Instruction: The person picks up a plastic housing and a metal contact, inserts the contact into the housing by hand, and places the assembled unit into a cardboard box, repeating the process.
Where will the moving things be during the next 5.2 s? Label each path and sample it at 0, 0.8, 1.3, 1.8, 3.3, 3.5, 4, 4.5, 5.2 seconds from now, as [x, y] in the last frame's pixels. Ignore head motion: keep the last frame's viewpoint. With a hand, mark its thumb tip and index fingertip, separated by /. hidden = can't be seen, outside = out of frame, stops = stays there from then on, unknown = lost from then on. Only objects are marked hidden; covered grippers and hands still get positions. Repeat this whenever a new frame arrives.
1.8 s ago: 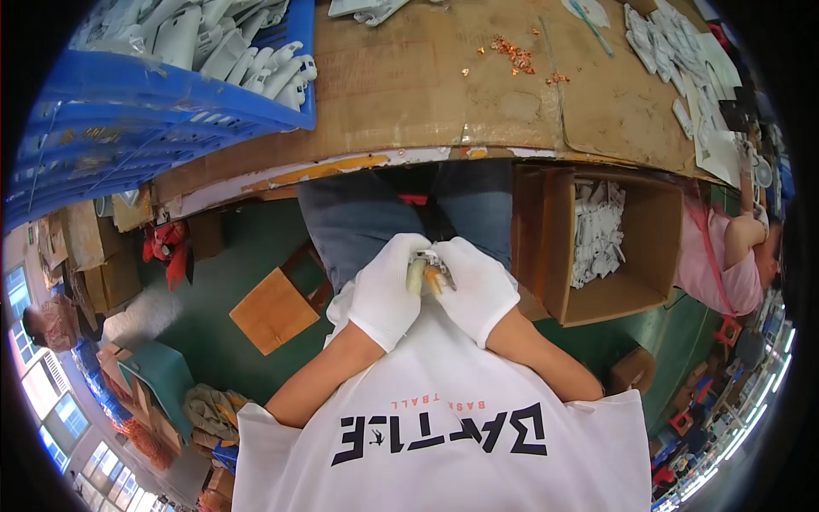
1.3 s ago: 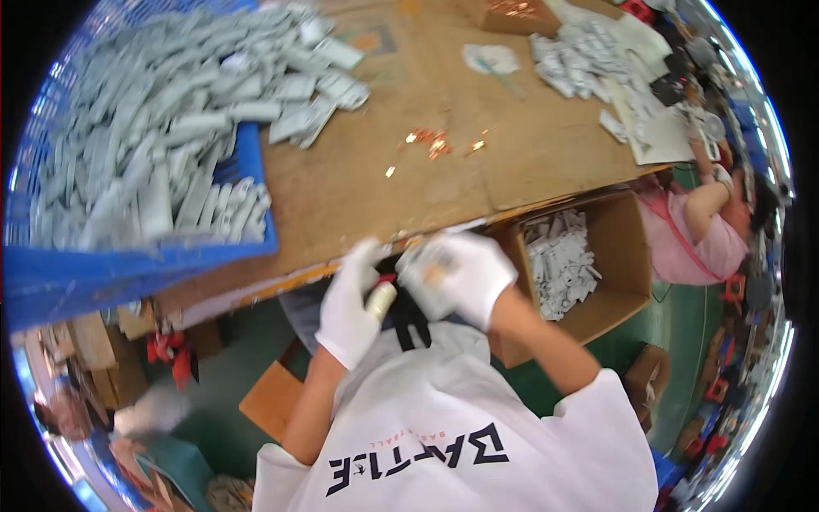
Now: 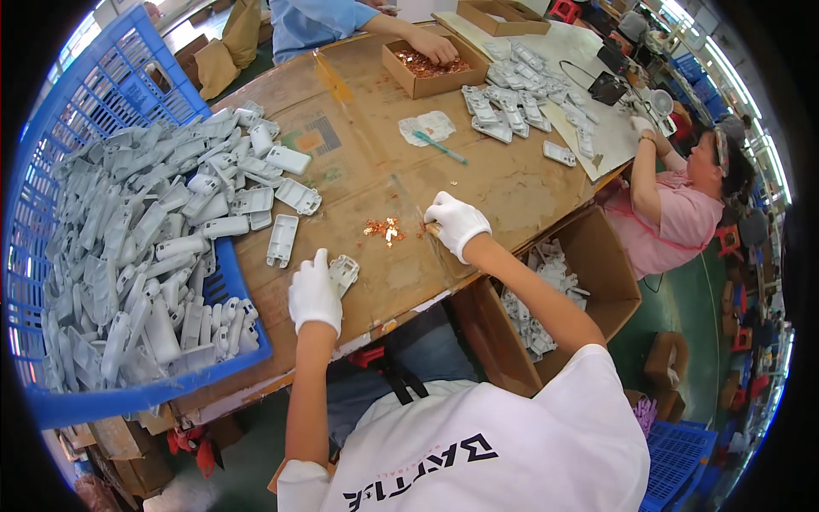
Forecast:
white plastic housing: [342, 275] [349, 295] [370, 308] [395, 356] [389, 395] [391, 401] [393, 412] [397, 412] [454, 231]
left hand: [328, 282]/[325, 261] [340, 297]/[329, 279] [355, 309]/[365, 295] [403, 369]/[387, 316] [395, 404]/[379, 382] [400, 411]/[379, 392] [403, 422]/[380, 403] [387, 419]/[387, 406] [328, 308]/[312, 278]
right hand: [435, 227]/[432, 220] [442, 229]/[431, 228] [419, 241]/[423, 227] [409, 231]/[415, 229] [395, 394]/[390, 387] [397, 405]/[395, 400] [395, 412]/[395, 401] [400, 415]/[401, 409] [456, 229]/[460, 228]

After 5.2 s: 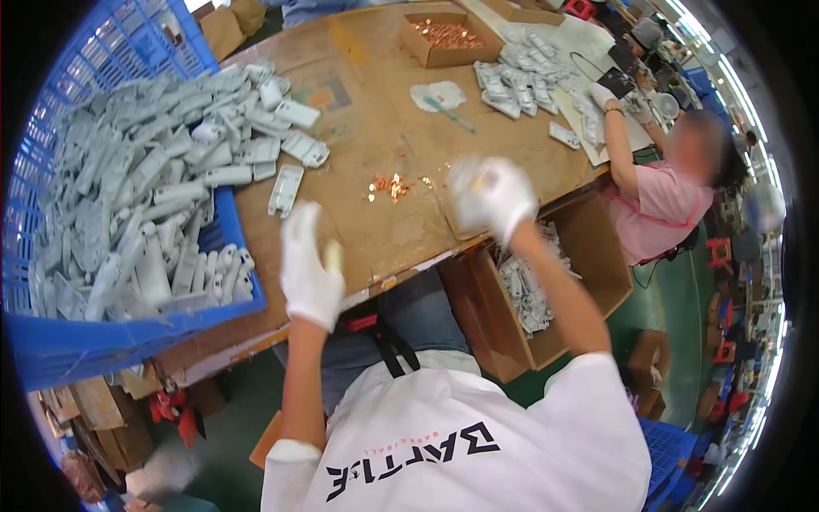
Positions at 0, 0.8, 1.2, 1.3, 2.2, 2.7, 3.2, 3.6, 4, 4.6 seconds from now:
white plastic housing: [305, 148] [323, 144] [357, 210] [379, 256] [389, 361] [398, 372] [395, 370] [395, 371] [391, 373] [386, 370]
left hand: [337, 256]/[324, 222] [321, 138]/[328, 135] [352, 197]/[349, 185] [366, 241]/[370, 230] [377, 342]/[376, 322] [397, 380]/[395, 356] [393, 375]/[391, 352] [392, 374]/[390, 354] [384, 372]/[385, 360] [382, 367]/[380, 359]
right hand: [473, 193]/[476, 193] [440, 184]/[439, 177] [444, 190]/[439, 185] [442, 186]/[437, 181] [395, 340]/[388, 337] [404, 372]/[397, 351] [400, 365]/[400, 354] [401, 366]/[395, 349] [400, 367]/[397, 357] [398, 373]/[395, 361]

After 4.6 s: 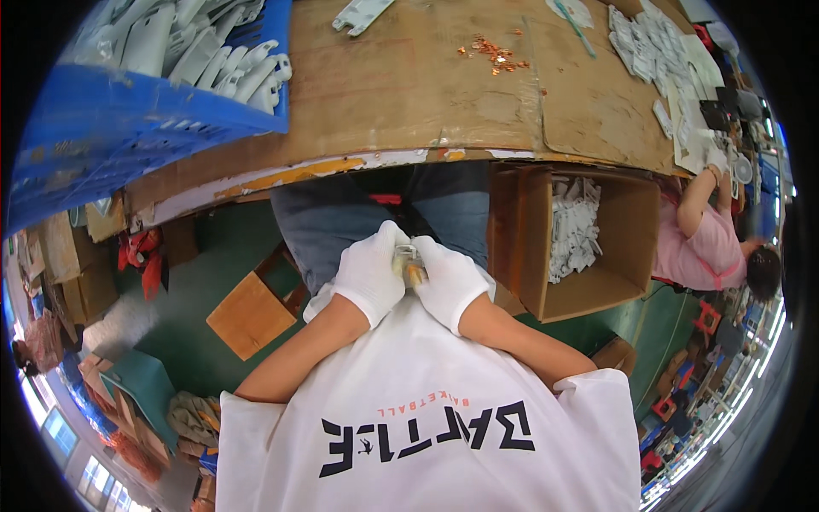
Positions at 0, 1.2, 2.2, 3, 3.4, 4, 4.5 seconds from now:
white plastic housing: hidden outside [394, 92] [435, 173] [442, 211] [435, 259] [445, 247]
left hand: [399, 255]/[399, 244] outside [382, 86]/[371, 39] [434, 182]/[425, 153] [439, 225]/[429, 191] [426, 262]/[435, 234] [439, 244]/[451, 228]
right hand: [415, 268]/[416, 252] [662, 72]/[675, 77] [527, 103]/[529, 101] [447, 171]/[450, 157] [439, 199]/[433, 193] [447, 257]/[445, 247] [449, 250]/[448, 244]

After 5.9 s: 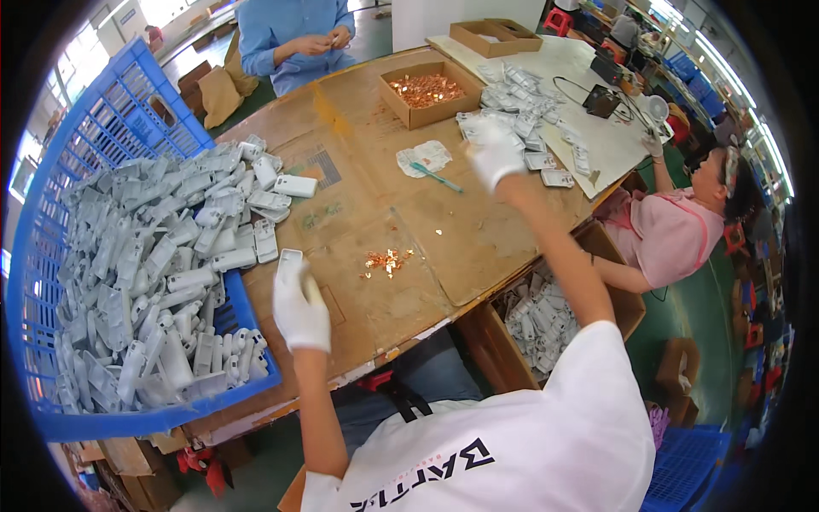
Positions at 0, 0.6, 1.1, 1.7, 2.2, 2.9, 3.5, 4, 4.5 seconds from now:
white plastic housing: [265, 239] hidden hidden [309, 276] [349, 318] [360, 307] [362, 309] [373, 326] [407, 389]
left hand: [314, 277]/[310, 256] [289, 221]/[277, 213] [268, 210]/[264, 203] [306, 251]/[303, 237] [327, 286]/[340, 280] [361, 302]/[354, 283] [368, 307]/[352, 289] [375, 326]/[362, 314] [399, 381]/[397, 370]
right hand: [476, 149]/[476, 133] [417, 236]/[406, 230] [403, 230]/[398, 222] [406, 244]/[406, 241] [420, 234]/[413, 227] [412, 235]/[412, 229] [368, 300]/[364, 293] [372, 319]/[377, 311] [401, 382]/[405, 372]

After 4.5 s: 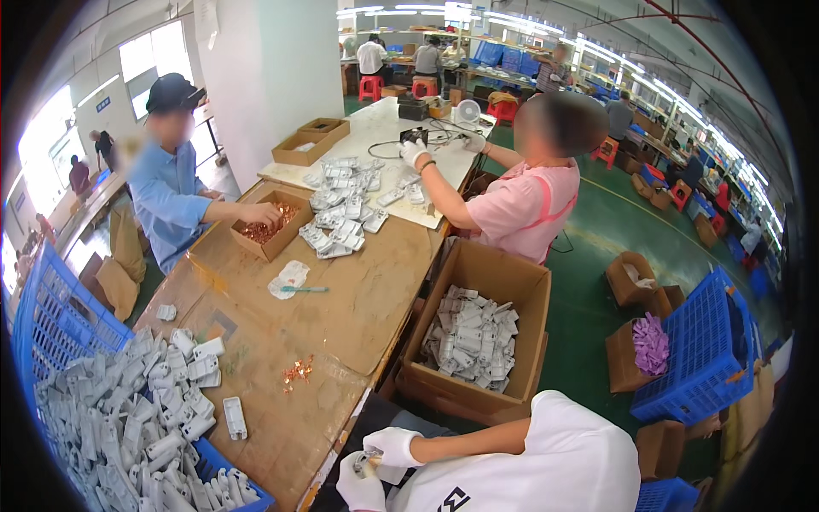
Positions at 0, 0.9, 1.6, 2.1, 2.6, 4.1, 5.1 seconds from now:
white plastic housing: [377, 463] [391, 472] [405, 473] [367, 458] [344, 437] [306, 404] [325, 279]
left hand: [367, 461]/[360, 454] [392, 470]/[386, 468] [403, 472]/[398, 470] [367, 454]/[367, 449] [342, 434]/[341, 430] [295, 406]/[301, 392] [254, 409]/[238, 398]
right hand: [371, 462]/[371, 454] [398, 470]/[398, 466] [408, 474]/[409, 467] [395, 464]/[378, 452] [367, 448]/[354, 429] [330, 425]/[308, 406] [332, 301]/[331, 286]

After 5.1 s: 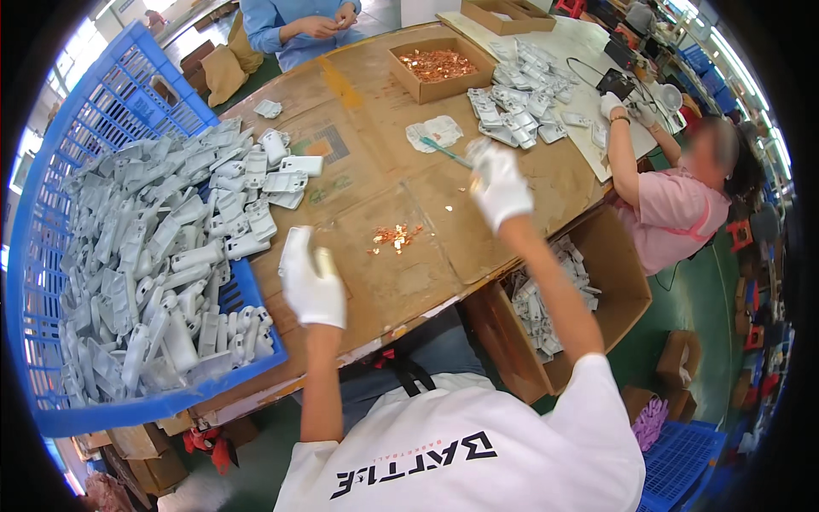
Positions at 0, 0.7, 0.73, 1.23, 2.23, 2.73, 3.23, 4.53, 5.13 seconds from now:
white plastic housing: [480, 156] [511, 141] [511, 138] hidden hidden hidden hidden hidden hidden
white plastic housing: hidden hidden hidden hidden [361, 286] [365, 274] [375, 285] [421, 387] [522, 107]
left hand: [324, 253]/[312, 233] [268, 246]/[253, 235] [267, 246]/[254, 234] [275, 236]/[260, 227] [356, 285]/[348, 271] [364, 273]/[344, 252] [375, 286]/[358, 263] [408, 382]/[413, 375] [285, 208]/[262, 212]
right hand: [475, 182]/[482, 167] [501, 157]/[509, 145] [500, 156]/[509, 146] [507, 123]/[513, 104] [422, 227]/[423, 220] [411, 232]/[407, 223] [380, 277]/[371, 264] [428, 394]/[424, 380] [501, 121]/[508, 110]

